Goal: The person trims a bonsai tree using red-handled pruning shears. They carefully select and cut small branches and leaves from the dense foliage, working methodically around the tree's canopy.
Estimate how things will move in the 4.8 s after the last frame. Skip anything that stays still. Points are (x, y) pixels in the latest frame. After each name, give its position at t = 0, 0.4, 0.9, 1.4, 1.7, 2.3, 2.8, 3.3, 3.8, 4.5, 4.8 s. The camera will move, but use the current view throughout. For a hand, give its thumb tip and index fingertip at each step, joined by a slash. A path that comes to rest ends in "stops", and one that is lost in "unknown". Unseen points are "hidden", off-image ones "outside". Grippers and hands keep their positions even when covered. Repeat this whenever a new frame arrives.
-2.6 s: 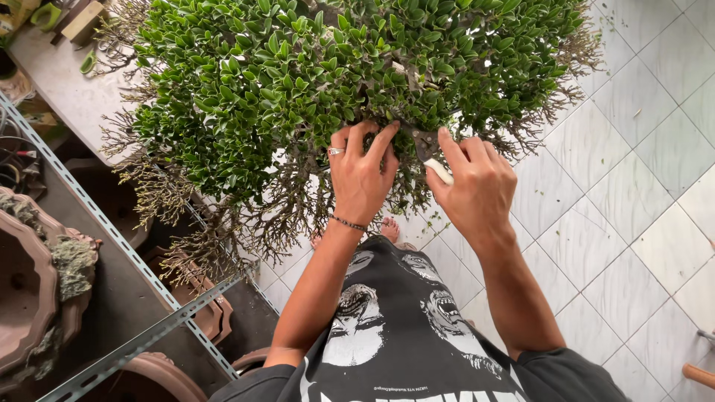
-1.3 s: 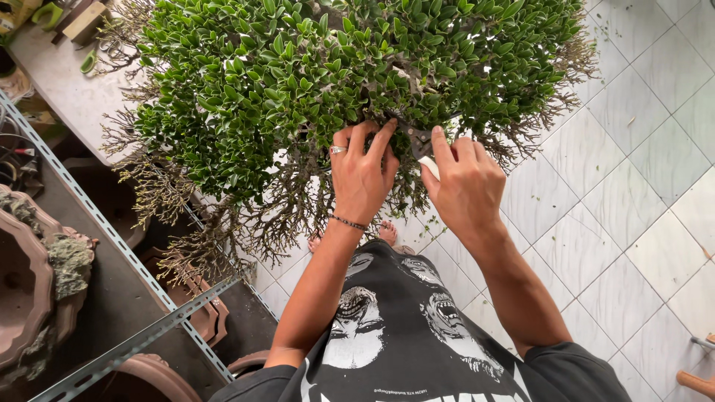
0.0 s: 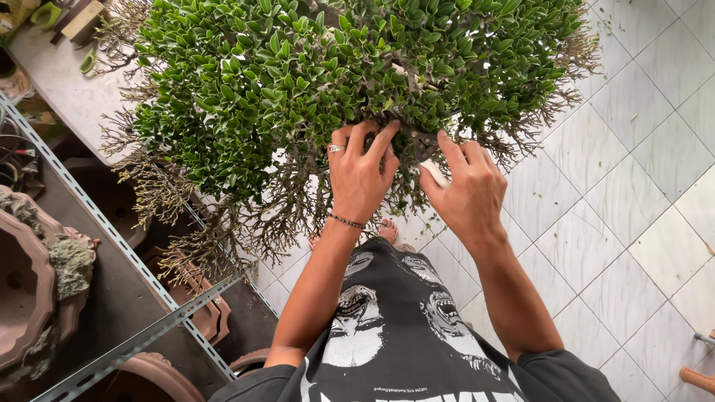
red-and-white handled pruning shears: (431, 160) (429, 162) (430, 150) (424, 145) (433, 147) (431, 143) (426, 142) (414, 125) (417, 130) (436, 133) (434, 140)
right hand: (422, 168)/(441, 137) (417, 172)/(431, 139) (415, 156)/(430, 134) (411, 150)/(425, 133) (426, 151)/(428, 144) (419, 149)/(425, 129) (425, 155)/(429, 122) (423, 137)/(418, 110) (424, 148)/(421, 112) (437, 152)/(442, 116) (429, 157)/(442, 124)

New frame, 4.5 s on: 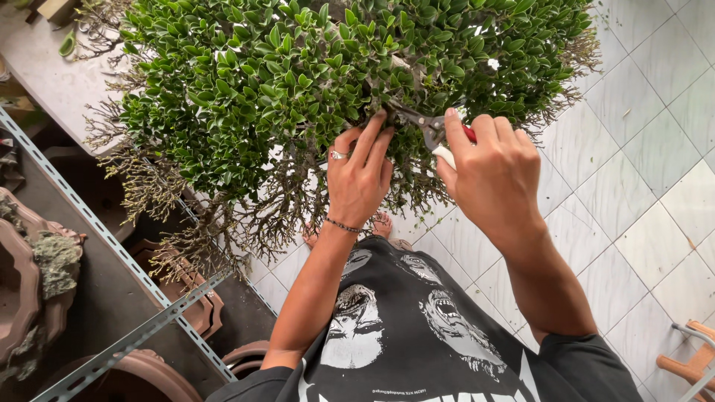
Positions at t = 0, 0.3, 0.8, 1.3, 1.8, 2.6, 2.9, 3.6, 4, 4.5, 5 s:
red-and-white handled pruning shears: (442, 136) (440, 144) (436, 140) (436, 138) (437, 129) (432, 140) (428, 136) (430, 138) (421, 132) (434, 145) (425, 141)
right hand: (443, 156)/(450, 119) (435, 162)/(449, 127) (429, 156)/(437, 124) (425, 153)/(437, 122) (430, 142)/(431, 120) (428, 156)/(441, 122) (427, 152)/(436, 119) (428, 153)/(437, 120) (422, 146)/(428, 111) (433, 158)/(445, 125) (417, 154)/(433, 122)

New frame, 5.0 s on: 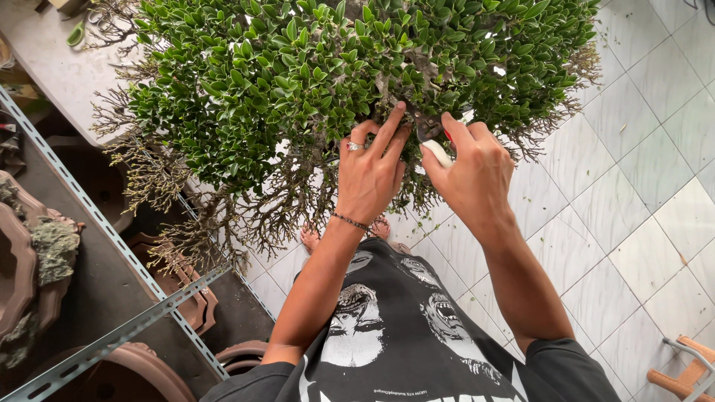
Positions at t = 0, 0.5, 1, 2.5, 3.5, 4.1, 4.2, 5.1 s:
red-and-white handled pruning shears: (435, 138) (436, 135) (442, 133) (434, 147) (434, 147) (438, 149) stops

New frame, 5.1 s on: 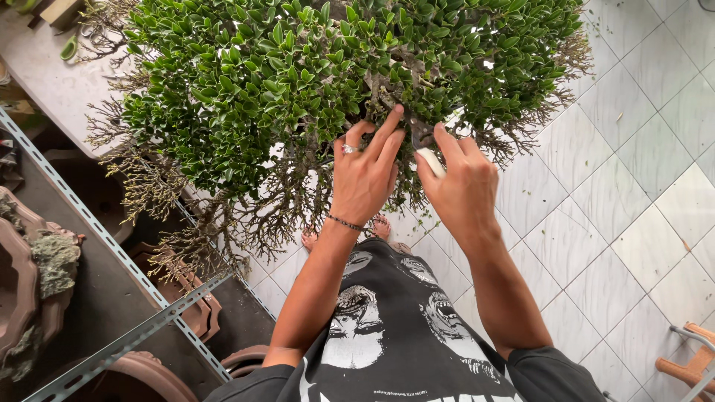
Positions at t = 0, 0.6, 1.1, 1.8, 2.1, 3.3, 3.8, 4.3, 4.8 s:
red-and-white handled pruning shears: (429, 148) (437, 156) (442, 158) (442, 153) (453, 161) (458, 133) (464, 193) (441, 192) (434, 189)
left hand: (384, 155)/(402, 134) (388, 158)/(408, 143) (389, 158)/(411, 144) (389, 158)/(411, 141) (394, 142)/(410, 125) (400, 154)/(423, 115) (382, 200)/(378, 192) (394, 148)/(390, 153) (393, 136)/(390, 149)
right hand: (419, 158)/(436, 129) (427, 165)/(448, 136) (432, 166)/(451, 139) (434, 160)/(451, 135) (440, 166)/(461, 141) (454, 143)/(457, 113) (456, 200)/(455, 180) (429, 196)/(438, 176) (423, 193)/(427, 175)

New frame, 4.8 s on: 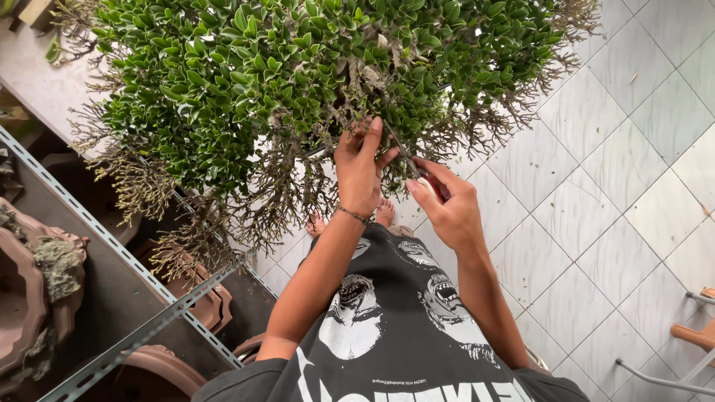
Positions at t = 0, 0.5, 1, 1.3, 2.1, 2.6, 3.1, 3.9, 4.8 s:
red-and-white handled pruning shears: (421, 175) (416, 169) (407, 164) (403, 172) (402, 171) (402, 170) (402, 170) (406, 171) (416, 167)
right hand: (409, 181)/(414, 161) (408, 178)/(408, 163) (400, 171)/(396, 159) (398, 177)/(400, 164) (394, 175)/(394, 166) (395, 172)/(397, 160) (397, 171)/(399, 160) (396, 171)/(411, 150) (404, 172)/(417, 151)

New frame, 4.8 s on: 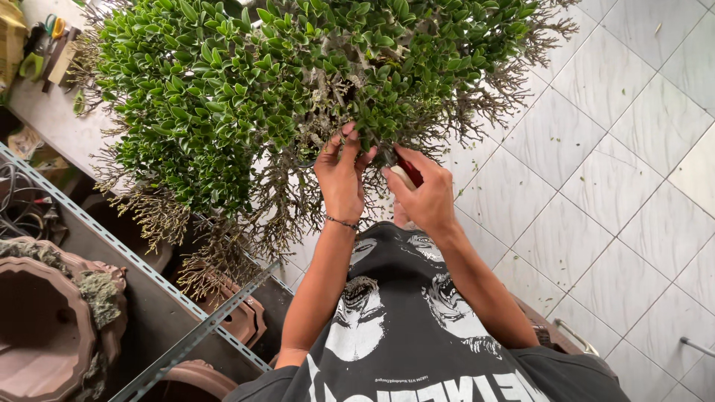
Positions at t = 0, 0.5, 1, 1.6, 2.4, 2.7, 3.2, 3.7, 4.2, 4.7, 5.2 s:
red-and-white handled pruning shears: (397, 165) (405, 167) (398, 181) (394, 178) (399, 170) (399, 168) (401, 179) (397, 175) (394, 165) stops
left hand: (355, 136)/(356, 132) (364, 140)/(352, 131) (350, 141)/(353, 141) (353, 141)/(347, 140) (350, 140)/(346, 140) (348, 141)/(347, 140) (350, 138)/(352, 128) (348, 136)/(350, 126) (345, 135)/(347, 126) (344, 133)/(346, 121) (353, 133)/(352, 124)
right hand: (385, 173)/(397, 149) (400, 174)/(398, 162) (392, 186)/(402, 158) (382, 182)/(399, 158) (391, 176)/(394, 166) (391, 174)/(393, 163) (395, 172)/(391, 173) (391, 167)/(393, 181) (391, 173)/(393, 171) stops

